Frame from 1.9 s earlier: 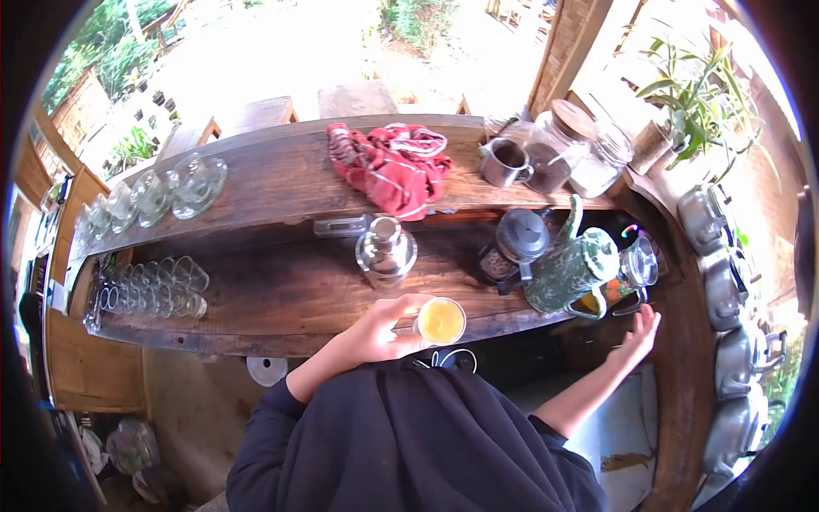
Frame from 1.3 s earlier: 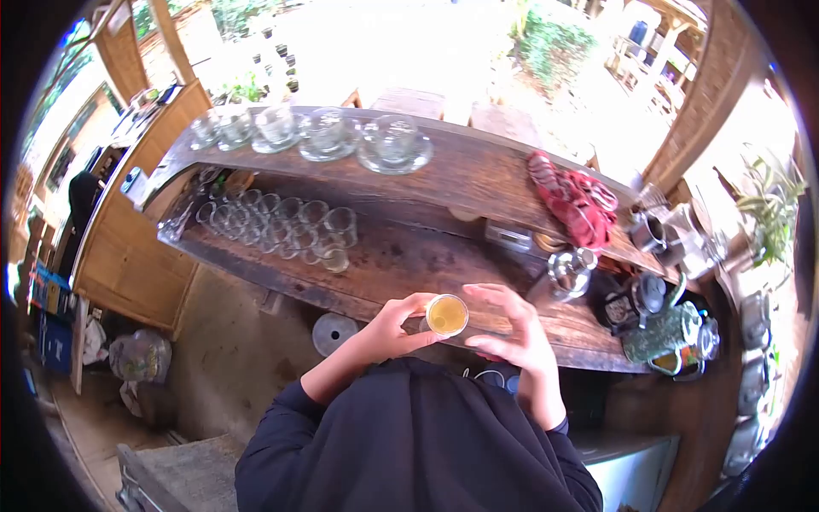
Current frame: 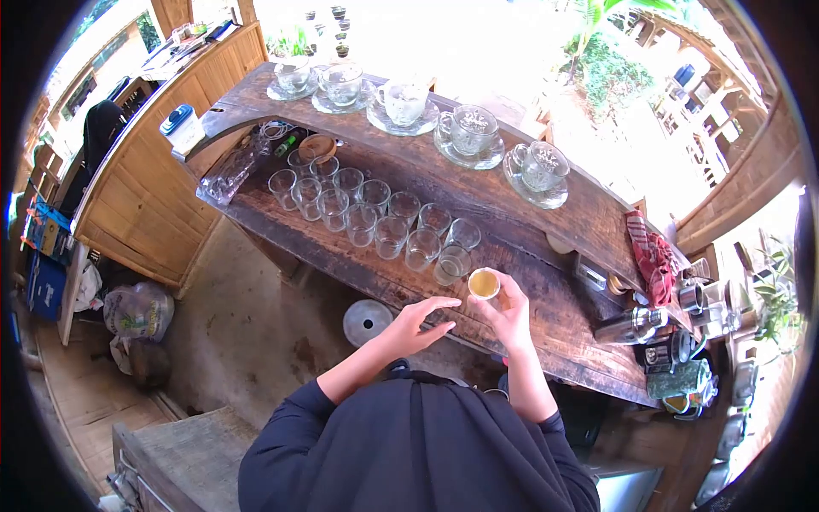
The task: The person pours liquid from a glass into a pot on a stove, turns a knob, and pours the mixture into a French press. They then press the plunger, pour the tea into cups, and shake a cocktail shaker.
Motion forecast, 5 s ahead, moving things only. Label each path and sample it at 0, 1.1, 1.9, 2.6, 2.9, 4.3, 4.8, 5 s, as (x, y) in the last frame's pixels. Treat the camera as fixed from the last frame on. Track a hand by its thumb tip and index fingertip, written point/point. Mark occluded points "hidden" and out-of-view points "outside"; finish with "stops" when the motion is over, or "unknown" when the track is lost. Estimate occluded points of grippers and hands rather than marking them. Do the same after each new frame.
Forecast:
small clear shot glass: (484, 284) (477, 259) (475, 252) (571, 344) (617, 376) (664, 381) stops
black French press plunger lid: (681, 347) (681, 347) (681, 347) (681, 347) (681, 347) (681, 347) (673, 349) (669, 358)
left hand: (452, 327)/(458, 301) (429, 330)/(437, 318) (431, 337)/(438, 325) (539, 372)/(553, 349) (596, 395)/(605, 374) (619, 346)/(627, 319) (624, 349)/(630, 316) (629, 351)/(633, 319)
right hand: (472, 300)/(484, 273) (477, 274)/(474, 244) (480, 264)/(476, 236) (568, 354)/(588, 335) (621, 374)/(634, 369) (674, 370)/(689, 367) (662, 371)/(676, 365) (666, 384)/(673, 375)

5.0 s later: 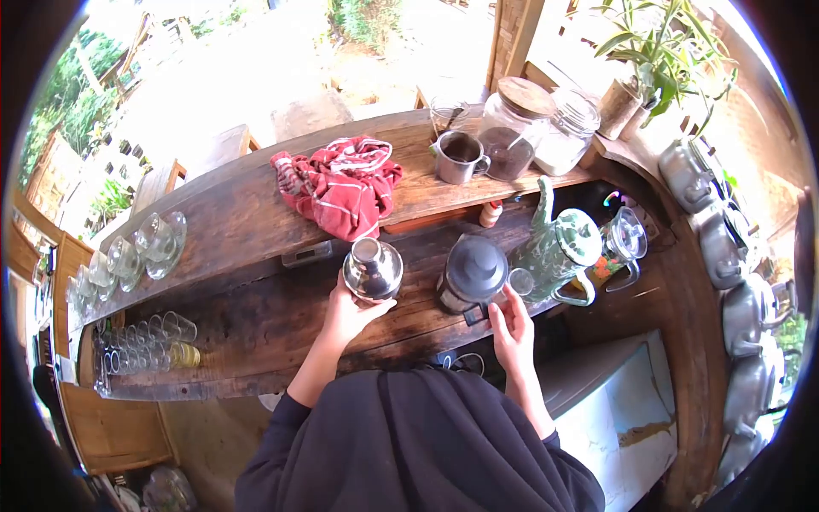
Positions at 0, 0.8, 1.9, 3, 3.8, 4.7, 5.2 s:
steel cocktail shaker: (371, 271) (489, 243) (500, 240) stops
French press carafe with black frame: (468, 279) (479, 331) (366, 299) (354, 313) (353, 316) (352, 316) (343, 321)
black French press plunger lid: (477, 265) (485, 318) (366, 279) (346, 297) (331, 308) stops
left hand: (390, 306)/(366, 265) (488, 280)/(480, 232) (357, 328)/(328, 273) (335, 308)/(326, 284) (306, 277)/(300, 249) (309, 277)/(307, 250) (313, 303)/(288, 258)
right hand: (491, 307)/(504, 281) (502, 359)/(512, 326) (379, 370)/(389, 307) (344, 349)/(348, 285) (345, 349)/(351, 281) (346, 348)/(351, 283) (352, 359)/(368, 277)

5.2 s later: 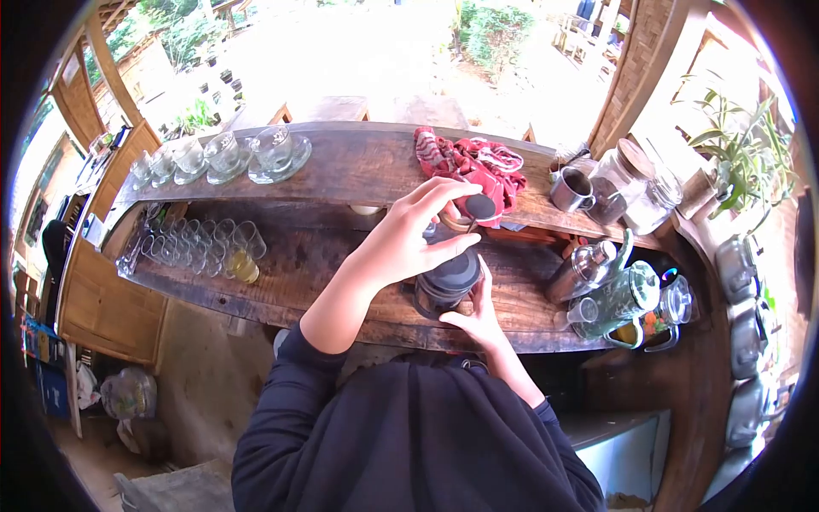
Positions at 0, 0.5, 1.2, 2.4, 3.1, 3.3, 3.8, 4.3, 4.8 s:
left hand: (469, 240)/(478, 192) (443, 284)/(449, 264) (448, 425)/(465, 422) unknown
right hand: (439, 320)/(476, 256) (473, 347)/(539, 303) (417, 490)/(451, 485) unknown

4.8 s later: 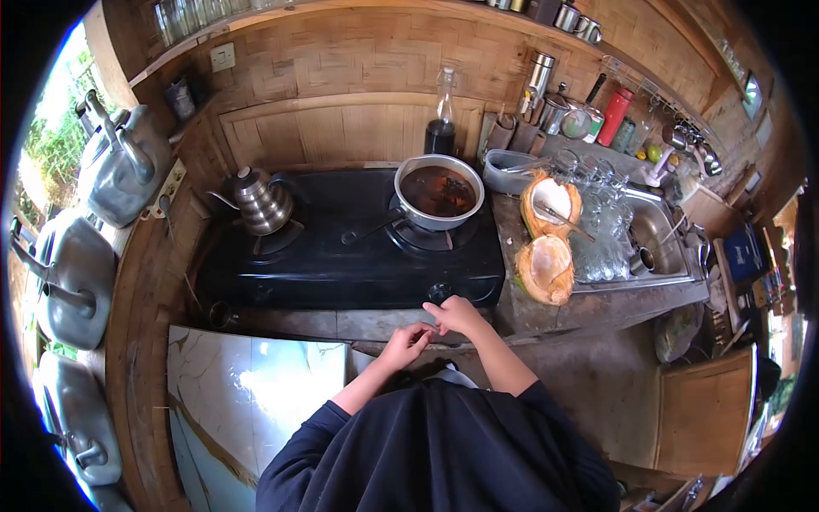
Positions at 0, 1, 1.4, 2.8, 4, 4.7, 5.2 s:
steel saucepan with black handle: (439, 192) (438, 191) (440, 189) (440, 191) (416, 210) (344, 376) outside
left hand: (428, 334)/(433, 331) (417, 317)/(414, 307) (413, 315)/(413, 309) (414, 319)/(416, 316) (381, 346)/(385, 334) (421, 496)/(423, 493) outside
right hand: (427, 307)/(443, 321) (369, 213)/(368, 216) (378, 222)/(378, 226) (417, 233)/(414, 243) (467, 284)/(456, 274) (478, 401)/(456, 401) outside

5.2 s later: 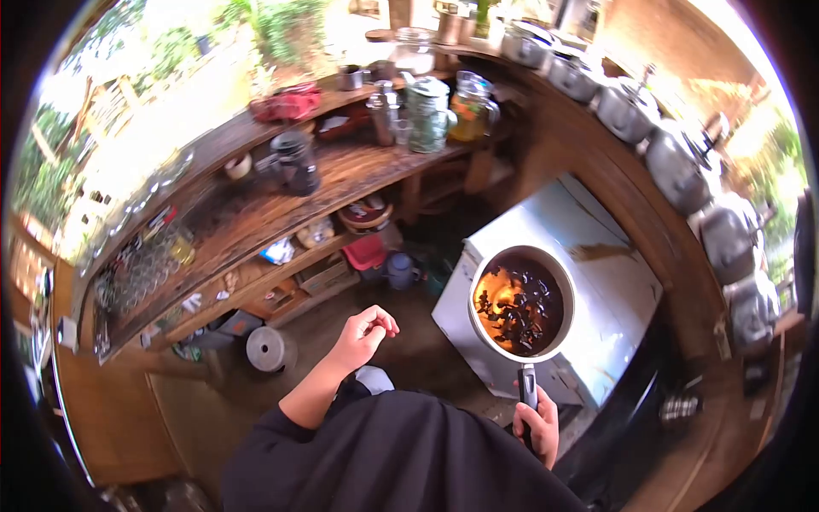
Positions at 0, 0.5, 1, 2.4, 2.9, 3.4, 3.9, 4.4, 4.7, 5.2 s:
black French press plunger lid: (290, 145) (290, 145) (290, 145) (246, 144) (248, 190) (256, 202) (251, 209) stops
steel saucepan with black handle: (522, 305) (367, 207) (353, 162) (318, 85) (312, 87) (304, 89) stops
left hand: (383, 329)/(386, 331) (232, 266)/(234, 265) (225, 162)/(227, 152) (227, 93)/(221, 83) (225, 143)/(218, 130) (232, 158)/(223, 145) (227, 166)/(220, 154) (227, 169)/(220, 157) stops
right hand: (518, 406)/(516, 385) (382, 302)/(381, 288) (368, 228)/(367, 226) (352, 117)/(350, 119) (339, 122)/(339, 121) (333, 122)/(333, 123) stops

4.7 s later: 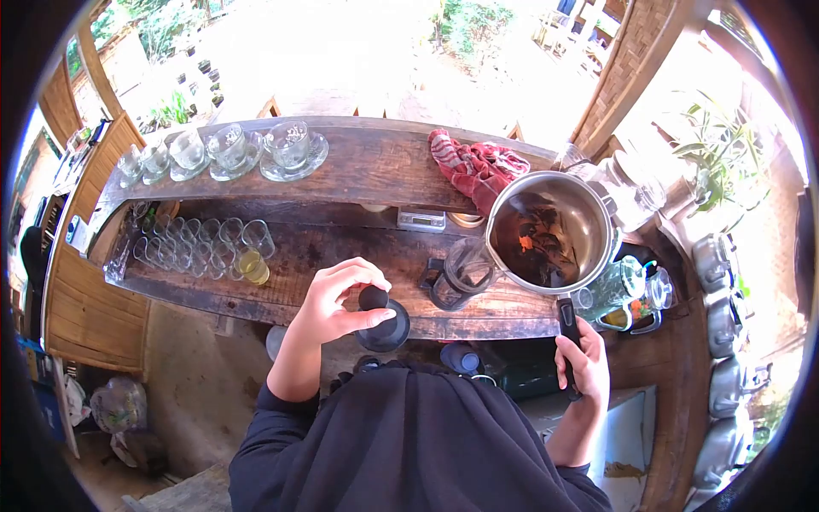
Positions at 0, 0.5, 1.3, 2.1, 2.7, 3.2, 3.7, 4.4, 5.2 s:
black French press plunger lid: (381, 324) (376, 322) (374, 323) (374, 325) (375, 325) (375, 326) (401, 308) (499, 261) (501, 264)
steel saucepan with black handle: (550, 232) (549, 228) (547, 228) (544, 229) (544, 225) (542, 225) (555, 229) (586, 247) (581, 258)
left hand: (387, 317)/(382, 290) (383, 317)/(376, 289) (381, 319)/(372, 291) (381, 323)/(371, 294) (379, 320)/(374, 294) (380, 320)/(374, 294) (409, 293)/(402, 267) (530, 226)/(530, 208) (535, 234)/(535, 215)
right hand: (560, 338)/(556, 320) (560, 335)/(556, 318) (559, 336)/(557, 318) (556, 339)/(558, 316) (556, 337)/(560, 312) (555, 336)/(561, 312) (562, 337)/(561, 315) (575, 354)/(573, 332) (568, 366)/(569, 344)

